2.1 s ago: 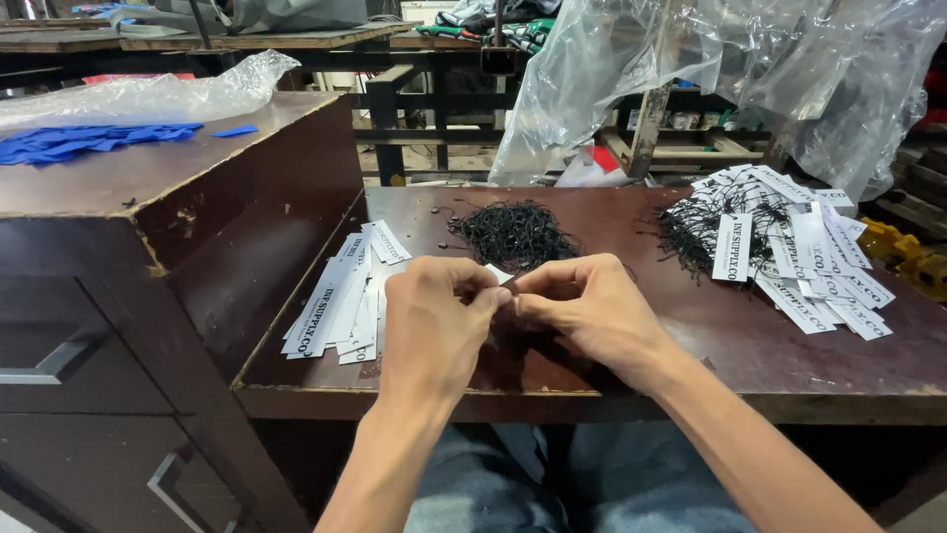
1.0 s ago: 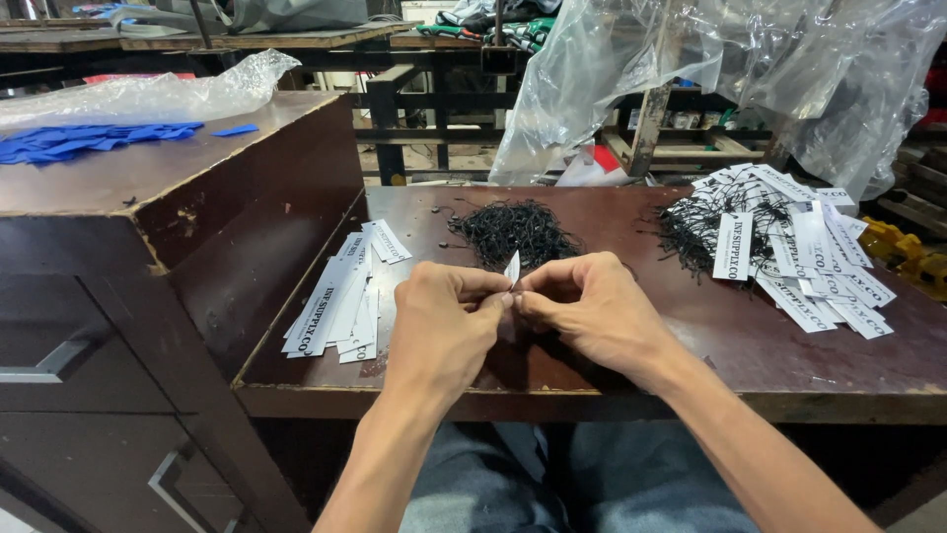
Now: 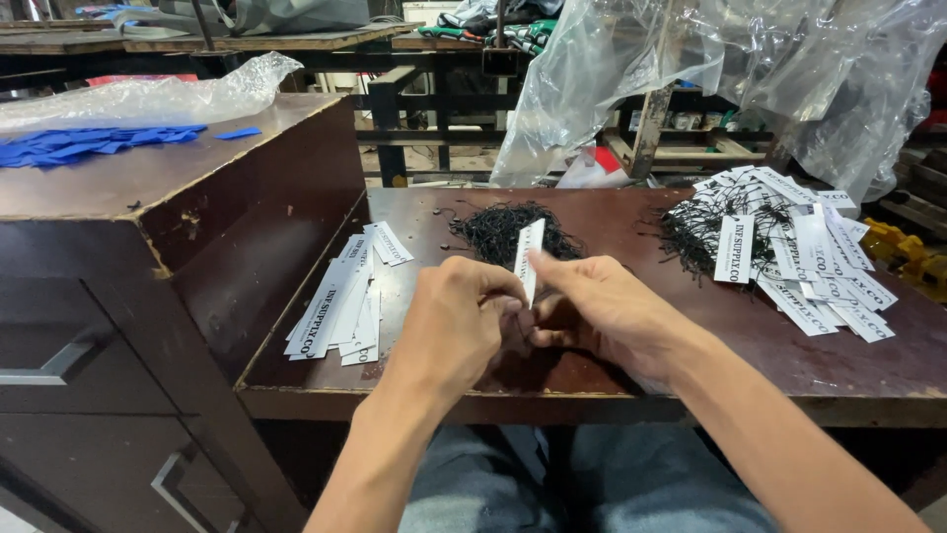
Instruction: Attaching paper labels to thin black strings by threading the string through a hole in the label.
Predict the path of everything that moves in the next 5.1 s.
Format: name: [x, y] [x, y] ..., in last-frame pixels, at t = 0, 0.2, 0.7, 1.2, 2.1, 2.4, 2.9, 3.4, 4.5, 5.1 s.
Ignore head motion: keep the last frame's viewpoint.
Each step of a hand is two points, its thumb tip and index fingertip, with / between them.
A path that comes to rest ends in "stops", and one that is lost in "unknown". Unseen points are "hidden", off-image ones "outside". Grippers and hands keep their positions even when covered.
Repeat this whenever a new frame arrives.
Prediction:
white printed paper label: [528, 259] [547, 252] [533, 268] [551, 270] [615, 235] [654, 212] [724, 183] [788, 195] [744, 231] [744, 231]
white printed paper label: hidden hidden hidden hidden hidden hidden hidden hidden [418, 312] [450, 273]
left hand: [513, 299]/[538, 303] [514, 298]/[540, 292] [499, 298]/[513, 291] [477, 267]/[489, 257] [445, 287]/[453, 290] [477, 303]/[489, 307] [484, 319]/[470, 259] [330, 331]/[316, 331] [424, 345]/[368, 306] [419, 341]/[365, 299]
right hand: [527, 260]/[514, 300] [516, 268]/[519, 290] [532, 263]/[535, 265] [590, 275]/[588, 276] [637, 252]/[649, 250] [681, 234]/[689, 229] [752, 215]/[758, 206] [805, 204]/[811, 220] [441, 304]/[435, 307] [454, 281]/[457, 272]

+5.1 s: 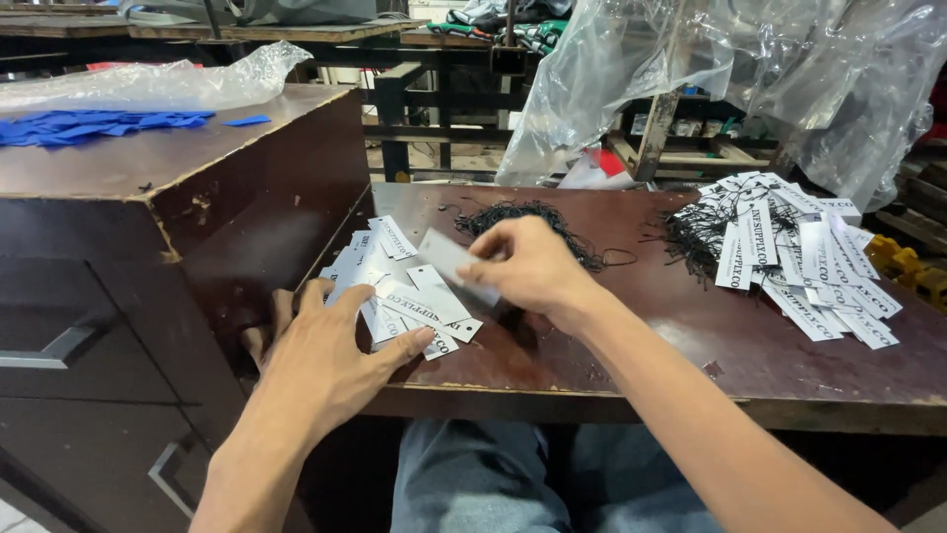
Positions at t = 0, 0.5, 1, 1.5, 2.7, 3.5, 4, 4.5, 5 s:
loose stack of white labels: [379, 293] [370, 298] [370, 296] [367, 291] [382, 295] [401, 289] [401, 284] [385, 289] [383, 288]
white printed paper label: [459, 266] [437, 292] [444, 284] [413, 285] hidden hidden hidden hidden hidden
white printed paper label: hidden hidden hidden hidden hidden [361, 247] [360, 345] [327, 372] hidden
left hand: [427, 334]/[372, 291] [429, 334]/[385, 309] [386, 337]/[355, 302] [358, 334]/[341, 295] [357, 273]/[358, 230] [364, 234]/[366, 217] [377, 303]/[368, 288] [343, 309]/[371, 291] [353, 317]/[365, 317]
right hand: [463, 275]/[466, 267] [415, 307]/[454, 292] [456, 313]/[461, 282] [432, 291]/[429, 269] [449, 270]/[439, 275] [416, 322]/[428, 324] [419, 312]/[415, 307] [433, 311]/[405, 311] [423, 318]/[396, 315]

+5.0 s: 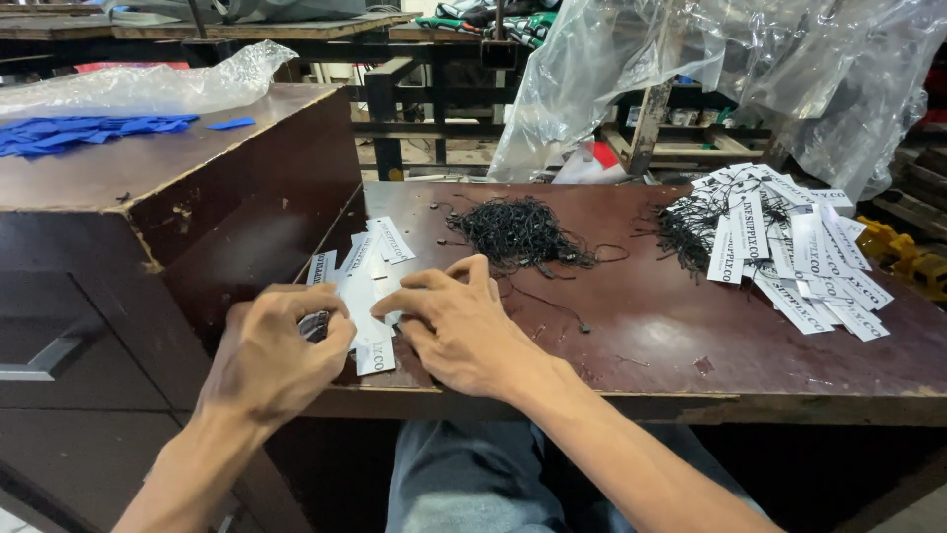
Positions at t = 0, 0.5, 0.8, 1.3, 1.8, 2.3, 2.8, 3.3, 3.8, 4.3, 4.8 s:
loose stack of white labels: [363, 296] [363, 294] [363, 295] [350, 299] [348, 304] [341, 303] [342, 301] [357, 301] [361, 298] [385, 296] [383, 306]
white printed paper label: hidden hidden hidden hidden hidden [340, 321] [346, 337] [354, 369] [396, 350] [430, 309] hidden
left hand: [342, 321]/[354, 321] [347, 319]/[338, 309] [340, 319]/[337, 293] [351, 350]/[331, 366] [344, 371]/[302, 322] [343, 378]/[314, 347] [314, 382]/[311, 374] [306, 396]/[312, 353] [308, 383]/[316, 342] [393, 277]/[373, 270] [386, 271]/[393, 251]
right hand: [412, 321]/[385, 318] [441, 301]/[429, 297] [425, 309]/[429, 291] [457, 303]/[433, 269] [375, 309]/[361, 292] [374, 306]/[361, 307] [345, 351]/[382, 347] [381, 409]/[389, 395] [440, 355]/[434, 350] [434, 250]/[427, 250] [430, 263]/[410, 258]

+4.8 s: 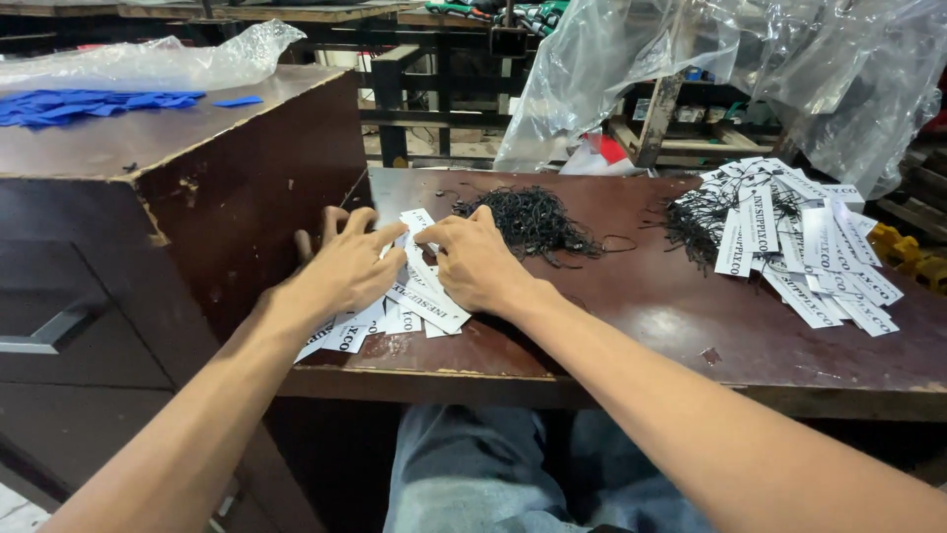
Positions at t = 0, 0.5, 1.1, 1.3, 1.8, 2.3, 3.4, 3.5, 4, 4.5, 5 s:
tangled bundle of black strings: [525, 221] [525, 221] [525, 221] [525, 221] [525, 221] [522, 222] [578, 280] [578, 280] [569, 275] [548, 261] [536, 264]
loose stack of white labels: [388, 293] [388, 288] [391, 282] [391, 282] [392, 273] [411, 271] [418, 269] [416, 269] [417, 267] [415, 266] [410, 271]
left hand: [392, 258]/[399, 238] [394, 240]/[368, 225] [385, 222]/[396, 197] [382, 228]/[380, 219] [357, 343]/[346, 301] [384, 277]/[369, 250] [402, 256]/[396, 237] [393, 260]/[386, 243] [401, 266]/[392, 257] [396, 266]/[385, 264] [367, 258]/[380, 257]
right hand: [437, 251]/[417, 245] [445, 248]/[434, 251] [442, 254]/[417, 250] [454, 248]/[436, 242] [449, 255]/[427, 261] [558, 225]/[536, 220] [580, 236]/[570, 221] [597, 210]/[581, 207] [585, 274]/[584, 247] [569, 233]/[573, 220] [555, 245]/[556, 246]

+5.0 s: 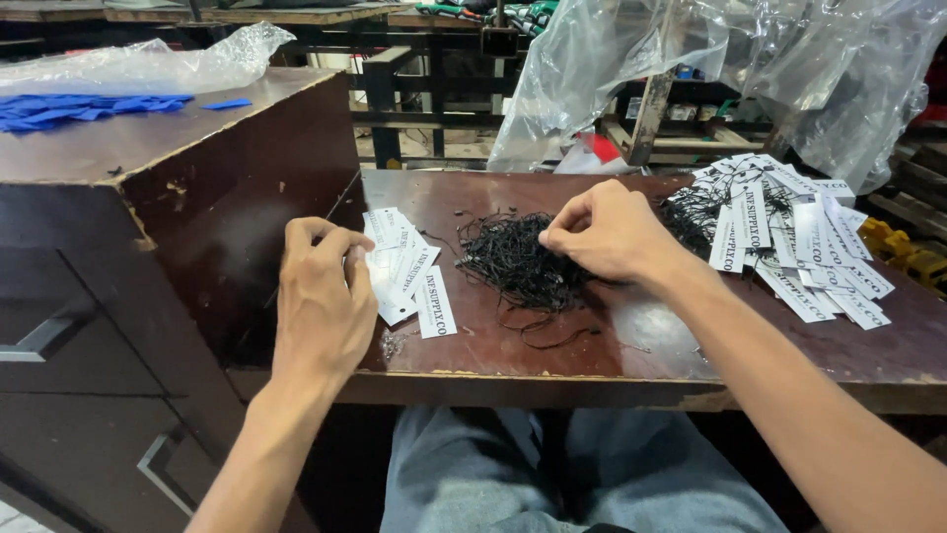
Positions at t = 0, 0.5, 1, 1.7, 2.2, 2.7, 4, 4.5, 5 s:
tangled bundle of black strings: [527, 261] [546, 267] [548, 268] [540, 266] [529, 254] [523, 259] [519, 264] [524, 257] [531, 256]
loose stack of white labels: [397, 269] [363, 265] stops
thin black string: hidden hidden hidden hidden [483, 212] [486, 191] [463, 189] [489, 207] [493, 221]
left hand: [355, 257]/[369, 256] [521, 227]/[528, 231] [548, 218]/[540, 221] [512, 208]/[503, 214] [467, 207]/[456, 215] [464, 176]/[452, 186] [464, 166]/[471, 167] [483, 191]/[466, 172] [474, 254]/[490, 222]
right hand: [546, 241]/[547, 242] [542, 226]/[542, 222] [541, 245]/[539, 248] [528, 227]/[512, 221] [538, 209]/[536, 198] [501, 235]/[495, 212] [488, 228]/[480, 216] [514, 223]/[506, 199] [533, 206]/[530, 191]

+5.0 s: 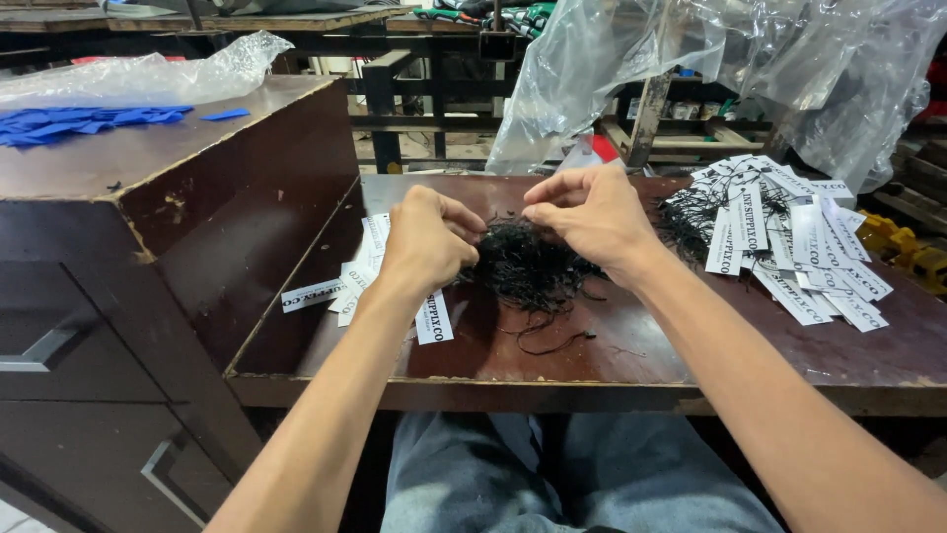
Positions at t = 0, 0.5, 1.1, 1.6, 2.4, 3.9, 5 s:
thin black string: [488, 230] [489, 222] [496, 221] [495, 218] [494, 218] [486, 207] [457, 208]
left hand: [469, 262]/[485, 230] [474, 232]/[488, 198] [493, 220]/[487, 183] [484, 217]/[476, 180] [481, 214]/[475, 186] [472, 200]/[471, 183] [450, 210]/[446, 185]
right hand: [527, 215]/[523, 199] [503, 225]/[497, 210] [489, 241]/[493, 212] [502, 231]/[502, 212] [512, 223]/[513, 214] [534, 227]/[521, 215] [530, 207]/[527, 198]

